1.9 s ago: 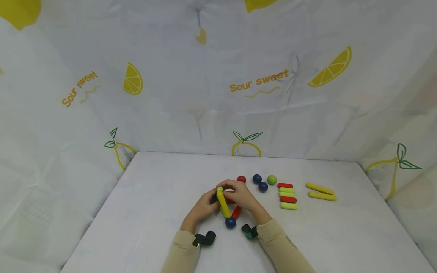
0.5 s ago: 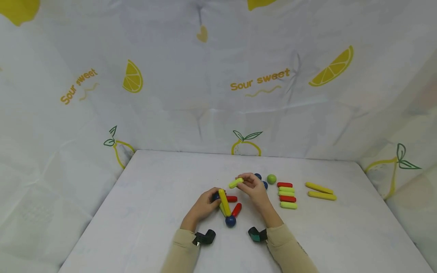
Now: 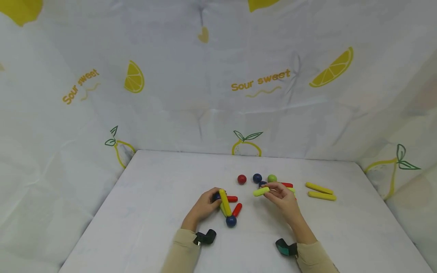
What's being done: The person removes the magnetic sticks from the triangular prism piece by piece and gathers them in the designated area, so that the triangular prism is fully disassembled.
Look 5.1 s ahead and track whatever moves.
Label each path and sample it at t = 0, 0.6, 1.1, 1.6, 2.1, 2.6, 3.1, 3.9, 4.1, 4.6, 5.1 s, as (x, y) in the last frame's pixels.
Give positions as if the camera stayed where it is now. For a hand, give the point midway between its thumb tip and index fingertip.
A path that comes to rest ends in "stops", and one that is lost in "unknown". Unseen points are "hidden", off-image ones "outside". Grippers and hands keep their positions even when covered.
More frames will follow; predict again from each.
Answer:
short lime-green magnetic stick: (262, 191) (291, 207) (290, 209) stops
long yellow magnetic stick: (225, 202) (225, 202) (225, 202) (225, 202) (225, 202) (225, 202) (225, 202) (229, 204) (229, 204) (231, 194) (257, 190)
right hand: (271, 190) (301, 205) (300, 210) (302, 206) (289, 199) (256, 195) (232, 193) (232, 195) (233, 195) (241, 190) (269, 187)

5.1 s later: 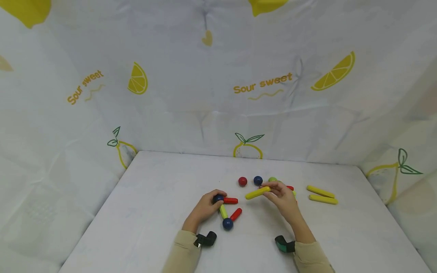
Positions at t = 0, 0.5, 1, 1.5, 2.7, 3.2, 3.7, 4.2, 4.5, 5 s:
long yellow magnetic stick: (258, 193) (304, 194) (318, 202) (323, 202) stops
right hand: (270, 189) (317, 193) (333, 200) (339, 202) (347, 199) (322, 190) (272, 191) (242, 196) (238, 200) (238, 201)

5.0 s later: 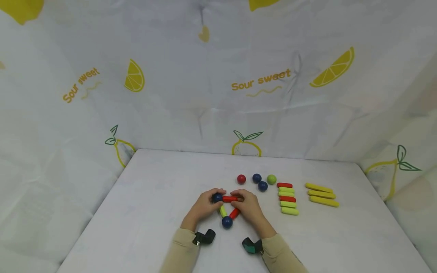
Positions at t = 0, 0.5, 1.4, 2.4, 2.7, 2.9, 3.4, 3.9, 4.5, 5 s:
short red magnetic stick: (230, 199) (230, 198) (236, 192) (283, 201) (294, 208) (292, 212) (289, 214) stops
right hand: (236, 199) (236, 199) (242, 194) (291, 202) (302, 209) (300, 212) (300, 217) (302, 213) (295, 204) (262, 201)

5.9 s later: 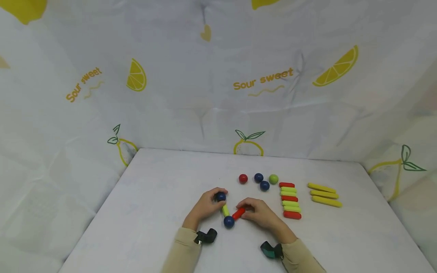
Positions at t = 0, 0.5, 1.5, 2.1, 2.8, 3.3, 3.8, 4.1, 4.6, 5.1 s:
short red magnetic stick: (238, 213) (247, 200) (275, 200) (295, 217) (294, 220) stops
dark blue magnetic ball: (229, 222) (232, 219) (243, 206) stops
short lime-green magnetic stick: (225, 211) (227, 209) (231, 203) stops
right hand: (244, 212) (251, 203) (282, 199) (303, 218) (304, 221) (306, 217) (301, 210) (291, 205) (260, 197) (245, 200)

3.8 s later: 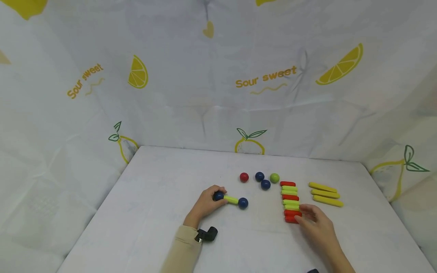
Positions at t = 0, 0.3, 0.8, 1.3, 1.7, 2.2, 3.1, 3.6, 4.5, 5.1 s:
dark blue magnetic ball: (243, 203) (243, 203) (243, 203) (243, 201) (243, 202) (251, 198) (251, 186) stops
right hand: (302, 210) (292, 204) (261, 196) (246, 199) (245, 203) (251, 199) (254, 186) (254, 184) (241, 201) (243, 200)

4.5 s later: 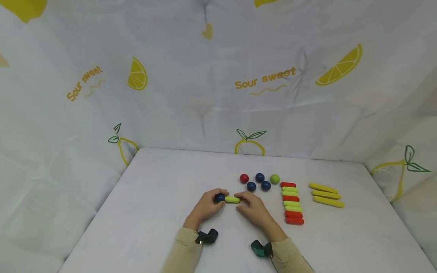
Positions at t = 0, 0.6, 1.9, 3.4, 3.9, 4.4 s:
short lime-green magnetic stick: (232, 199) (235, 200) (255, 195) (295, 226) stops
right hand: (241, 202) (243, 202) (263, 196) (306, 227) (308, 221) (302, 216)

